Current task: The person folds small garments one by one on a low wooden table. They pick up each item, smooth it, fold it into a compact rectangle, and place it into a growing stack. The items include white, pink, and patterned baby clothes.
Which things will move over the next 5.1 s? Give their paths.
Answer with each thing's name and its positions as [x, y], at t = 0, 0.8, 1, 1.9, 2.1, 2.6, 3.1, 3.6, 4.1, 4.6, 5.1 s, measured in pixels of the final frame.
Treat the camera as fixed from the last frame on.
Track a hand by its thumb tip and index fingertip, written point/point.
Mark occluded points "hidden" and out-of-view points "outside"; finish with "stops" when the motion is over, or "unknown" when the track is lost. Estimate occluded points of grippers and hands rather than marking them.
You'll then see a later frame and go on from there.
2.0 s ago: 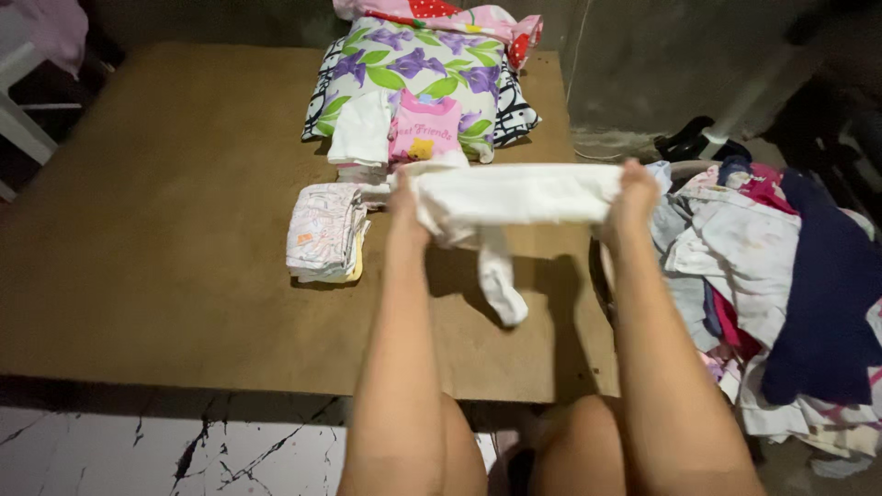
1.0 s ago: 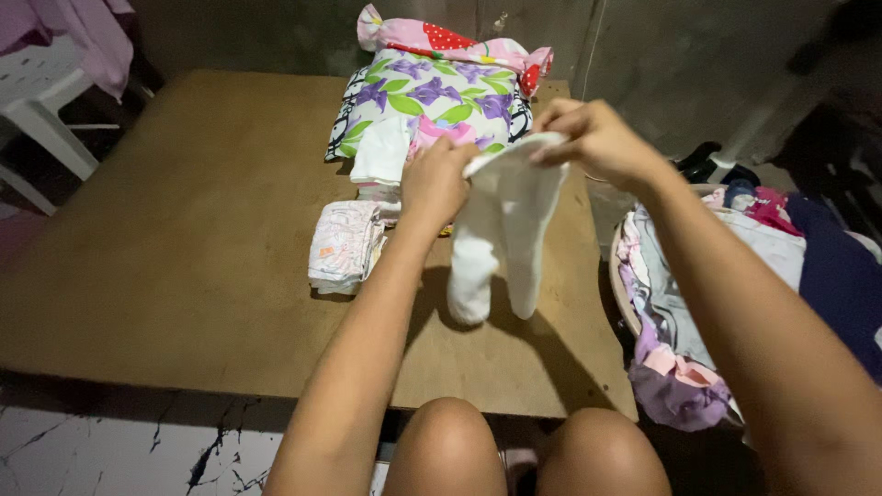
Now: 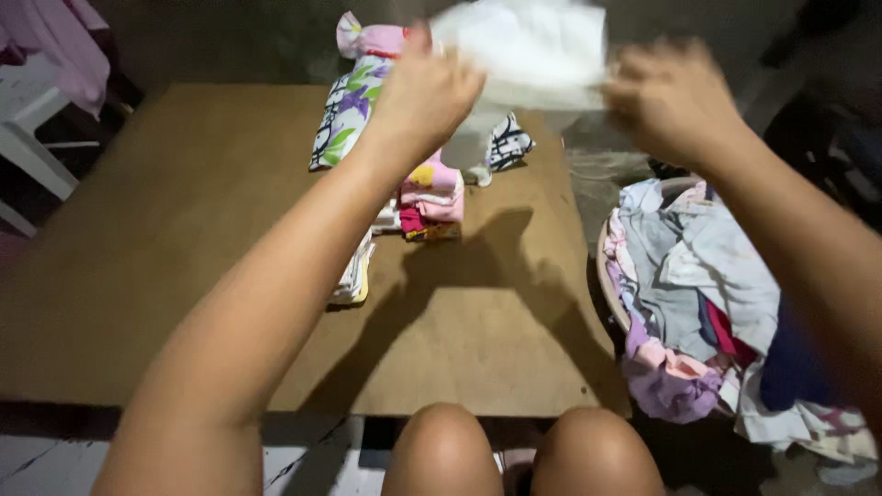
white baby pants: [524, 58] [553, 155] [548, 140] [526, 198] [527, 182] [511, 256] [507, 241] [502, 237] [498, 232] [493, 234] [346, 189]
left hand: [460, 94]/[467, 83] [482, 101]/[496, 80] [513, 61]/[509, 70] [529, 167]/[548, 131] [551, 123]/[556, 98] [500, 308]/[521, 286] [494, 262]/[490, 258] [482, 240]/[476, 246] [484, 239]/[474, 246] [492, 238]/[494, 232] [336, 200]/[309, 163]
right hand: [605, 125]/[592, 86] [650, 90]/[637, 98] [699, 74]/[663, 75] [555, 172]/[553, 143] [560, 125]/[572, 108] [544, 316]/[541, 300] [525, 226]/[521, 225] [519, 216]/[535, 210] [483, 234]/[482, 210] [505, 209]/[500, 217] [371, 169]/[368, 171]

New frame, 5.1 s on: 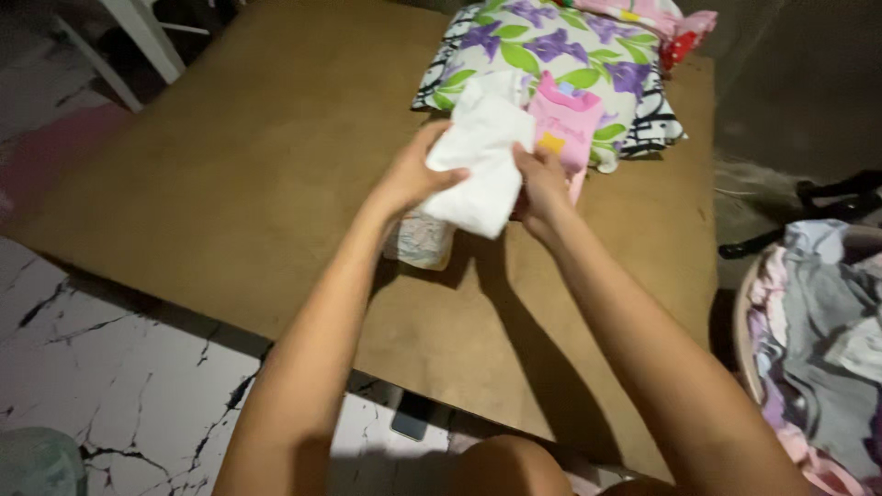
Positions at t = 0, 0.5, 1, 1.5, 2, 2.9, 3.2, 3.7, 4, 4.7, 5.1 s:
white baby pants: [480, 165] [416, 198] [410, 208] [427, 206] stops
navy blue garment: outside outside outside outside outside outside outside [840, 223] [719, 287] [710, 300] [725, 296]
left hand: [468, 178]/[445, 124] [430, 178]/[420, 143] [441, 197]/[436, 166] [464, 152]/[463, 128] [816, 159]/[801, 144] outside outside [706, 179]/[700, 187] [667, 210]/[620, 191] [643, 207]/[650, 195] [656, 238]/[651, 246]
right hand: [514, 148]/[505, 147] [447, 177]/[452, 171] [455, 194]/[460, 184] [497, 165]/[493, 161] [833, 165]/[802, 166] outside outside outside/[837, 187] [742, 219]/[727, 216] [696, 261]/[681, 253] [749, 235]/[713, 224]

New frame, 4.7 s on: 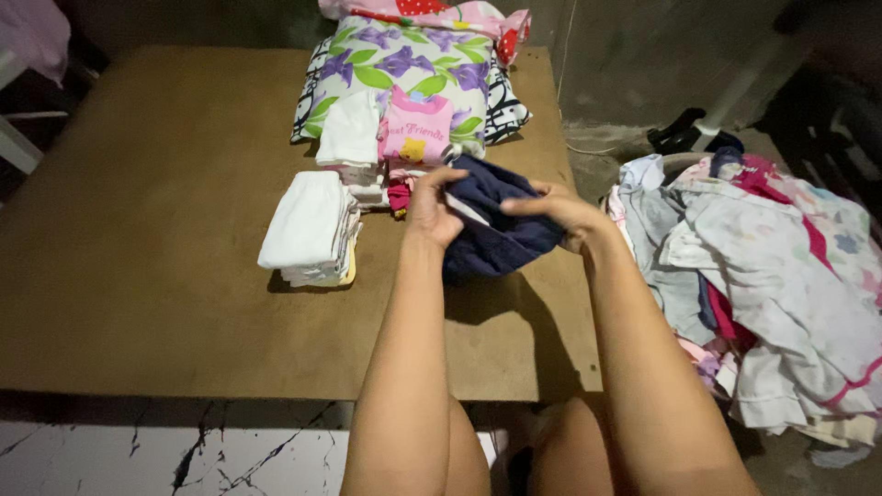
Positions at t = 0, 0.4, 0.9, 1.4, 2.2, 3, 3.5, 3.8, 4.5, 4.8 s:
navy blue garment: [499, 223] [507, 217] [495, 224] [503, 226] [503, 216] [510, 209] [509, 215] [494, 214] [487, 242] [510, 240]
left hand: [460, 170]/[465, 160] [482, 193]/[485, 200] [480, 206]/[468, 190] [494, 197]/[465, 169] [484, 198]/[464, 185] [487, 187]/[492, 187] [496, 180]/[512, 182] [510, 204]/[500, 176] [456, 183]/[455, 176] [503, 208]/[500, 162]
right hand: [514, 201]/[507, 199] [536, 170]/[516, 170] [525, 180]/[516, 169] [522, 190]/[520, 175] [528, 176]/[515, 175] [536, 158]/[525, 159] [540, 175]/[536, 177] [525, 156]/[519, 168] [537, 206]/[575, 150] [520, 186]/[510, 176]

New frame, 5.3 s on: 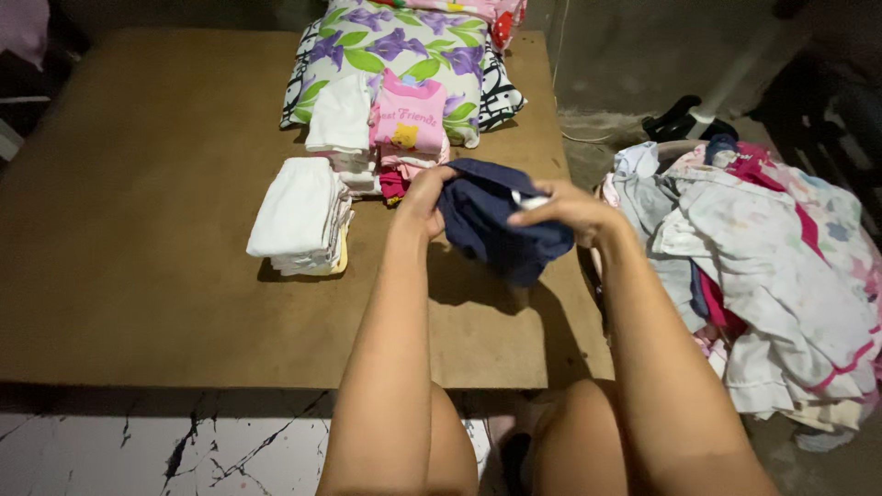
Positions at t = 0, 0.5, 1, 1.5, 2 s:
left hand: [465, 169]/[477, 165] [470, 179]/[482, 184] [466, 195]/[465, 193] [468, 193]/[455, 174] [486, 184]/[484, 168]
right hand: [522, 214]/[513, 195] [524, 189]/[515, 179] [530, 171]/[520, 169] [538, 176]/[526, 165] [526, 195]/[526, 184]

